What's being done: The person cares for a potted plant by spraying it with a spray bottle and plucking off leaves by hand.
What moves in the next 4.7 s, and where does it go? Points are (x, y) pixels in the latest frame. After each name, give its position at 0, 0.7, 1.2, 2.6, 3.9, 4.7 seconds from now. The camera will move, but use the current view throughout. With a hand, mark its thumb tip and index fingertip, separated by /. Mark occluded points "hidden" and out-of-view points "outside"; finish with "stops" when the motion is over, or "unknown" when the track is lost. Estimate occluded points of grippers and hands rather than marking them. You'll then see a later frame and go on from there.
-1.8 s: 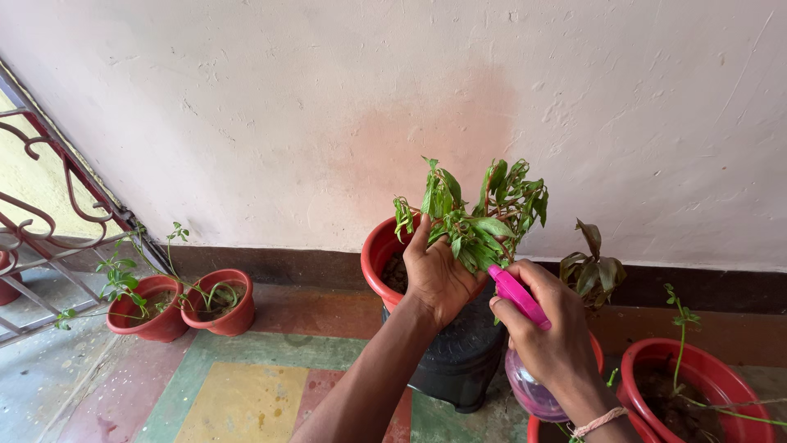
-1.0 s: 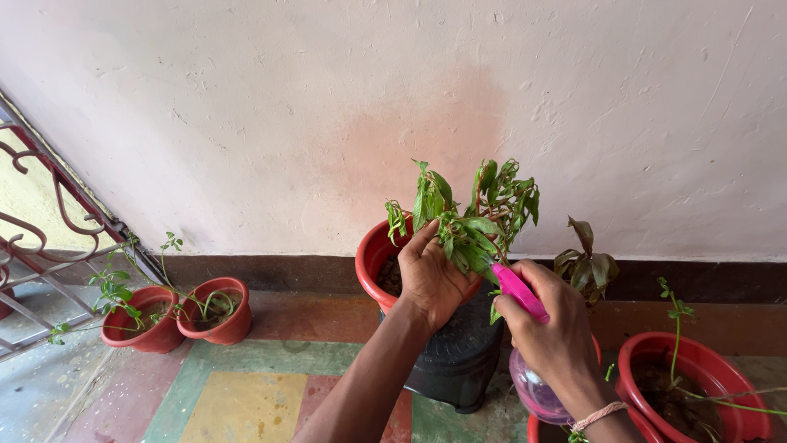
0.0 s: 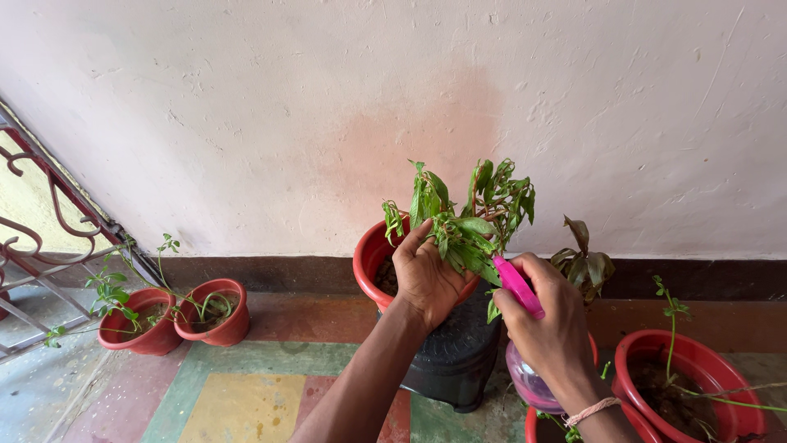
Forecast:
left hand: (427, 222)/(473, 217) (425, 219)/(462, 215) (418, 220)/(458, 216) (415, 220)/(467, 219) (434, 226)/(472, 231) (451, 239)/(462, 239)
right hand: (502, 288)/(511, 279) (496, 289)/(503, 277) (495, 298)/(498, 292) (491, 303)/(494, 296) (493, 292)/(498, 281) (495, 291)/(501, 280)

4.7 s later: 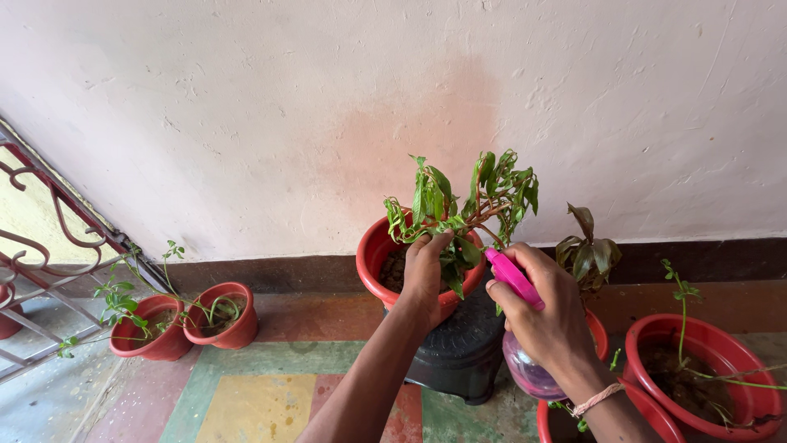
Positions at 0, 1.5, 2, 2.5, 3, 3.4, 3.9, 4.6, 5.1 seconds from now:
pink spray bottle: (529, 331) (535, 323) (546, 325) (558, 324) (556, 332) (550, 328) (553, 326) (557, 319) (556, 326)
left hand: (447, 232)/(458, 232) (451, 239)/(419, 250) (469, 232)/(453, 265) (487, 257)/(477, 245) (461, 235)/(469, 234) (459, 234)/(467, 234) (462, 234)/(468, 239) (475, 251)/(487, 260) (437, 222)/(454, 225)
right hand: (491, 283)/(497, 272) (498, 275)/(503, 266) (517, 274)/(514, 265) (520, 276)/(522, 269) (510, 284)/(517, 283) (510, 285)/(512, 272) (511, 279)/(513, 273) (526, 270)/(523, 269) (516, 278)/(520, 283)

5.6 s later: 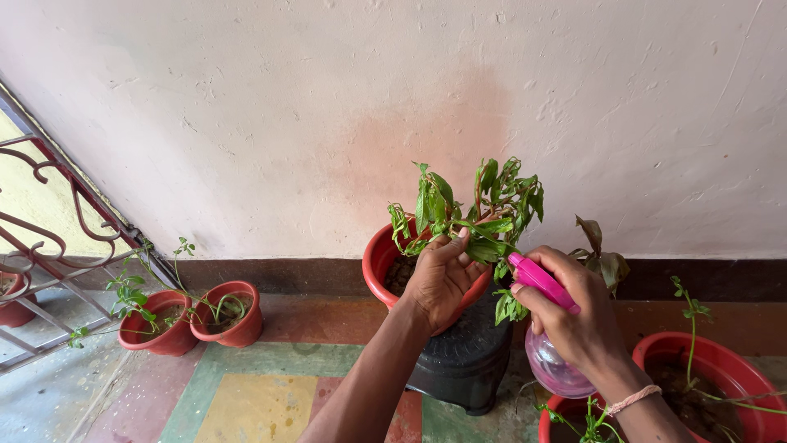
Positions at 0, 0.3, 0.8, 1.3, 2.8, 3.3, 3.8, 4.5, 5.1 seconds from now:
left hand: (462, 228)/(469, 228) (466, 236)/(464, 230) (467, 243)/(471, 224) (415, 214)/(474, 215) (438, 222)/(478, 230) (475, 309)/(463, 293) (464, 314)/(462, 307) (434, 282)/(405, 270) (436, 252)/(468, 243)
right hand: (516, 286)/(516, 282) (520, 287)/(521, 285) (521, 286)/(523, 282) (516, 294)/(519, 295) (507, 288)/(509, 283) (505, 289)/(510, 286) (506, 293)/(508, 285) (500, 295)/(508, 283) (500, 298)/(506, 294)

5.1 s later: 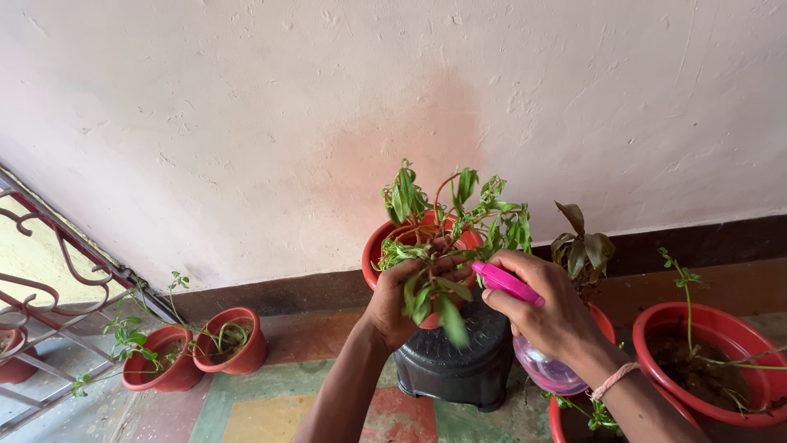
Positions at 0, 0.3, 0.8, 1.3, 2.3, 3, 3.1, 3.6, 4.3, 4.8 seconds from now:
pink spray bottle: (536, 332) (542, 337) (541, 337) (538, 336) (548, 328) (527, 340) stops
left hand: (420, 256)/(451, 242) (415, 240)/(446, 229) (396, 230)/(445, 218) (391, 229)/(444, 218) (388, 227)/(442, 220) (389, 229)/(444, 224) (389, 229)/(446, 223) (403, 235)/(447, 228) (441, 256)/(459, 256) (446, 264)/(455, 268)
right hand: (485, 293)/(492, 288) (487, 303)/(495, 303) (486, 310)/(488, 299) (483, 310)/(477, 289) (500, 293)/(506, 290) (478, 312)/(464, 278) (476, 311)/(460, 274) (471, 311)/(471, 302) (473, 306)/(480, 304) (471, 314)/(474, 310)

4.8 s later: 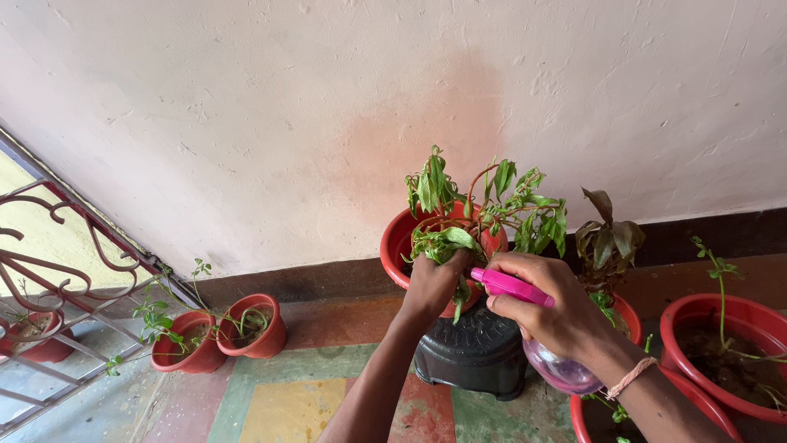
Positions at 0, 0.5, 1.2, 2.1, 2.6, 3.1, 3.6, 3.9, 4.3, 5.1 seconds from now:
pink spray bottle: (547, 332) (543, 332) (553, 338) (561, 332) (561, 335) (567, 334) (569, 332) (580, 331) (586, 338) (593, 334)
left hand: (464, 252)/(473, 256) (460, 257)/(469, 263) (465, 254)/(454, 271) (465, 257)/(453, 270) (460, 245)/(473, 254) (442, 223)/(478, 223) (437, 224)/(459, 224) (451, 235)/(469, 239) (457, 235)/(475, 238) (428, 215)/(463, 207)
right hand: (490, 304)/(494, 300) (484, 303)/(493, 291) (495, 307)/(496, 290) (504, 298)/(512, 286) (498, 297)/(504, 299) (505, 295)/(524, 301) (512, 294)/(522, 293) (517, 286)/(530, 290) (514, 293)/(524, 294) (527, 289)/(532, 285)

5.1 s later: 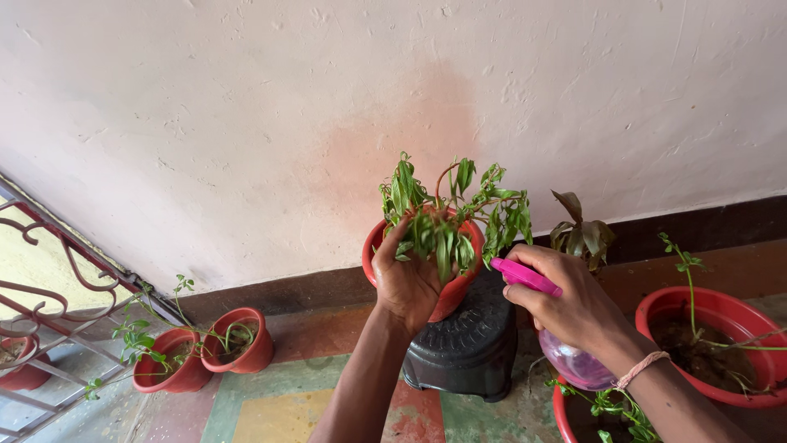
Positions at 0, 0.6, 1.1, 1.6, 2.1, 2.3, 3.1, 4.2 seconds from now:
pink spray bottle: (563, 326) (563, 327) (564, 324) (578, 317) (606, 324) (616, 323) stops
left hand: (405, 221)/(438, 212) (424, 222)/(440, 198) (441, 242)/(458, 232) (408, 239)/(434, 226) (495, 290)/(512, 315) (566, 325)/(582, 345) (488, 237)/(500, 237) (505, 243)/(501, 236)
right hand: (500, 287)/(506, 283) (511, 289)/(514, 290) (512, 286)/(520, 289) (524, 273)/(529, 269) (542, 276)/(556, 277) (555, 278)/(568, 274) (559, 278)/(573, 280) (560, 280)/(570, 284)

